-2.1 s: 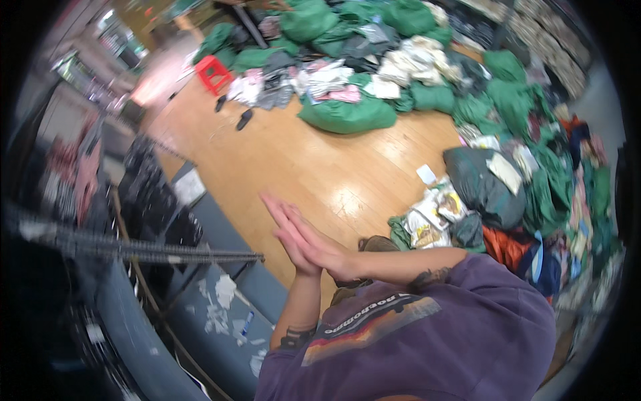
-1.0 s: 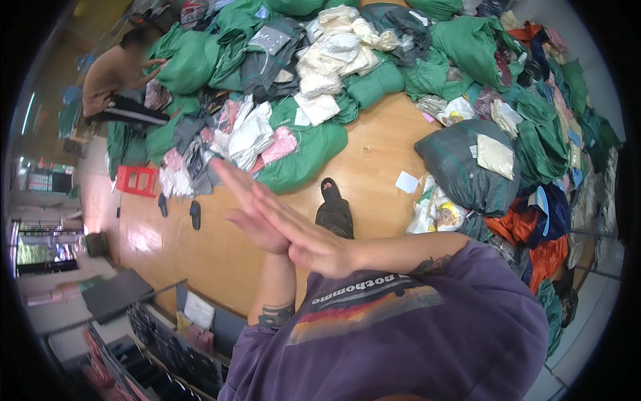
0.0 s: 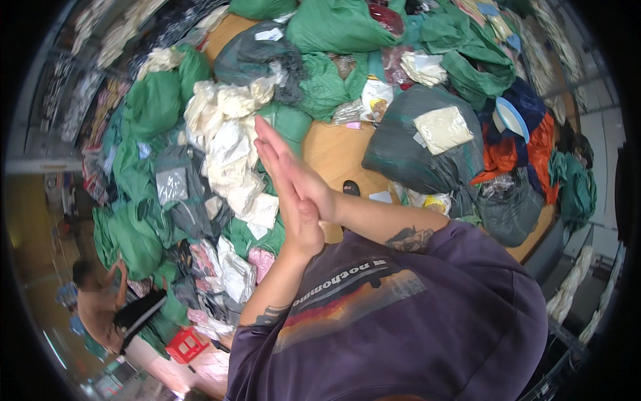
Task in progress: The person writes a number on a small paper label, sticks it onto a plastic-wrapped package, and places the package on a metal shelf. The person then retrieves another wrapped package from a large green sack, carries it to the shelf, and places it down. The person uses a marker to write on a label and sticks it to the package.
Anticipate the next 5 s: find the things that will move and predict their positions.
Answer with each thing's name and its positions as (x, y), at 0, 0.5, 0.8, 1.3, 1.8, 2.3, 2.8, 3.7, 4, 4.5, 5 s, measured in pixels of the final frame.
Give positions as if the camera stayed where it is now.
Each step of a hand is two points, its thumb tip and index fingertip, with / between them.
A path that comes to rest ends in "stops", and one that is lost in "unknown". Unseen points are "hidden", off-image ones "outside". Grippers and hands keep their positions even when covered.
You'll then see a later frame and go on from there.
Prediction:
left hand: (294, 207)/(262, 144) (309, 20)/outside unknown
right hand: (284, 161)/(265, 118) (376, 21)/(353, 8) unknown

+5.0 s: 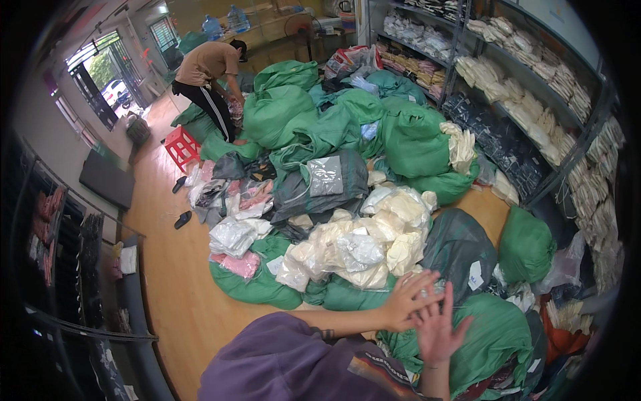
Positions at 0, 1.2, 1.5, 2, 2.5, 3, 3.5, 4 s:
left hand: (425, 323)/(439, 287) (408, 340)/(419, 268) (424, 338)/(436, 274) (417, 324)/(430, 260) (421, 344)/(433, 270) (446, 351)/(455, 277) unknown
right hand: (474, 316)/(441, 284) (421, 359)/(433, 276) (436, 354)/(443, 275) (415, 363)/(435, 287) (429, 357)/(446, 278) (463, 347)/(474, 273) (480, 331)/(505, 274) (496, 364)/(546, 309)

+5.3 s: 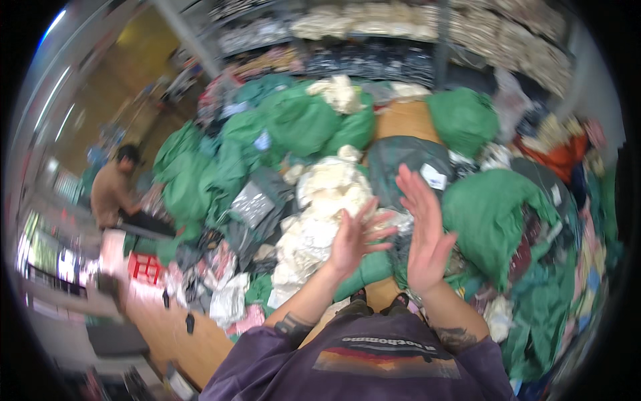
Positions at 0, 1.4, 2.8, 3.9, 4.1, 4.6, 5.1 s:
left hand: (346, 210)/(377, 199) (260, 224)/(303, 203) (320, 252)/(318, 211) (331, 267)/(325, 221) (333, 268)/(326, 222) (404, 292)/(405, 245) (376, 309)/(340, 232)
right hand: (451, 236)/(406, 177) (353, 305)/(345, 288) (402, 297)/(395, 279) (402, 302)/(395, 280) (399, 305)/(397, 277) (405, 272)/(386, 244) (360, 318)/(360, 238)

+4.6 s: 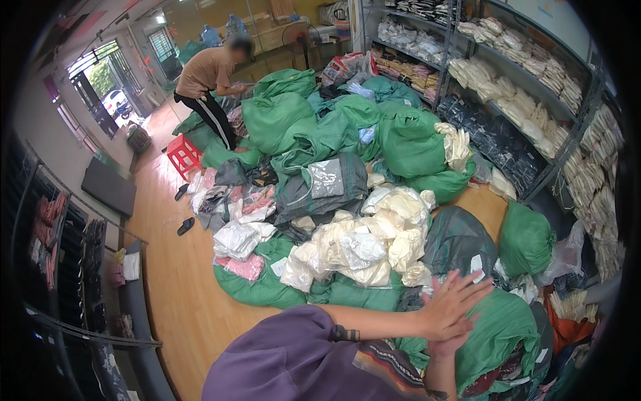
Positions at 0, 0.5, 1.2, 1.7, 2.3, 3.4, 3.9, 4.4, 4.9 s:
left hand: (477, 324)/(492, 292) (481, 321)/(487, 257) (509, 295)/(510, 226) (521, 274)/(519, 231) (481, 273)/(485, 274) (427, 239)/(468, 250) (404, 221)/(442, 229) (421, 235)/(452, 240) (421, 232)/(447, 235)
right hand: (472, 312)/(462, 285) (478, 322)/(492, 269) (480, 314)/(505, 267) (470, 320)/(501, 275) (532, 321)/(545, 276) (385, 304)/(399, 269) (401, 303)/(418, 277) (425, 348)/(424, 348) (429, 333)/(419, 335)

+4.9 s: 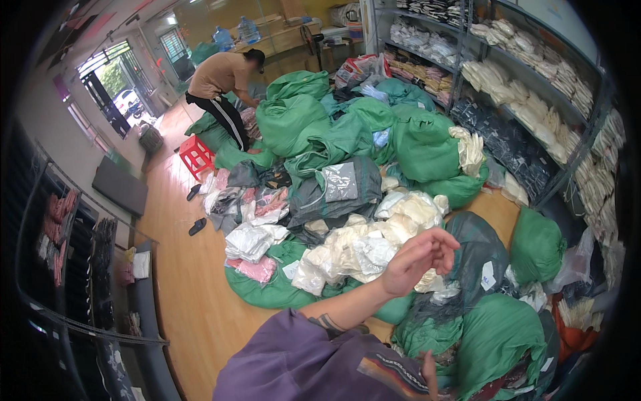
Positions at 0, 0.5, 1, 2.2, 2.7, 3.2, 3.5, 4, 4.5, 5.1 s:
left hand: (426, 242)/(454, 245) (421, 239)/(448, 244) (433, 244)/(456, 248) (439, 222)/(456, 233) (450, 225)/(465, 235) (454, 229)/(468, 239) (455, 234)/(469, 244) (449, 235)/(465, 246) (448, 256)/(459, 240) (393, 201)/(443, 183)
right hand: (437, 344)/(426, 346) (439, 360)/(432, 365) (431, 360)/(424, 364) (413, 366)/(411, 368) (415, 367)/(413, 368) (413, 368)/(412, 370) (413, 368)/(411, 370) (412, 369)/(410, 372) stops

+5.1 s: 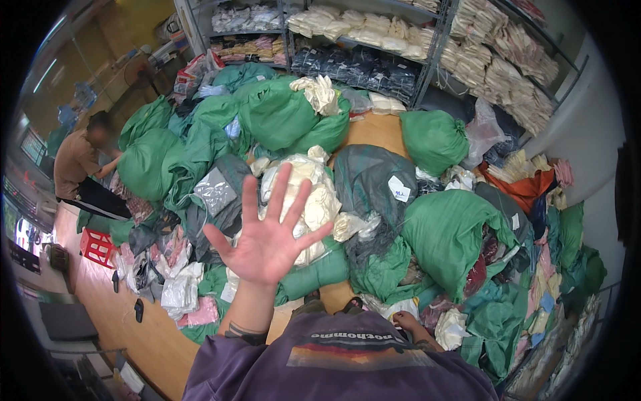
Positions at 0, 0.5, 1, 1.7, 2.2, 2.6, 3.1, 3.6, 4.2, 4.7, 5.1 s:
right hand: (393, 315)/(393, 317) (392, 311)/(393, 313) (402, 320)/(400, 320) (402, 296)/(394, 301) (417, 220)/(366, 215) (362, 270)/(373, 222) (392, 250)/(355, 235) (411, 243)/(345, 224) (222, 304)/(196, 273) (253, 265)/(260, 249) (293, 233)/(272, 239)

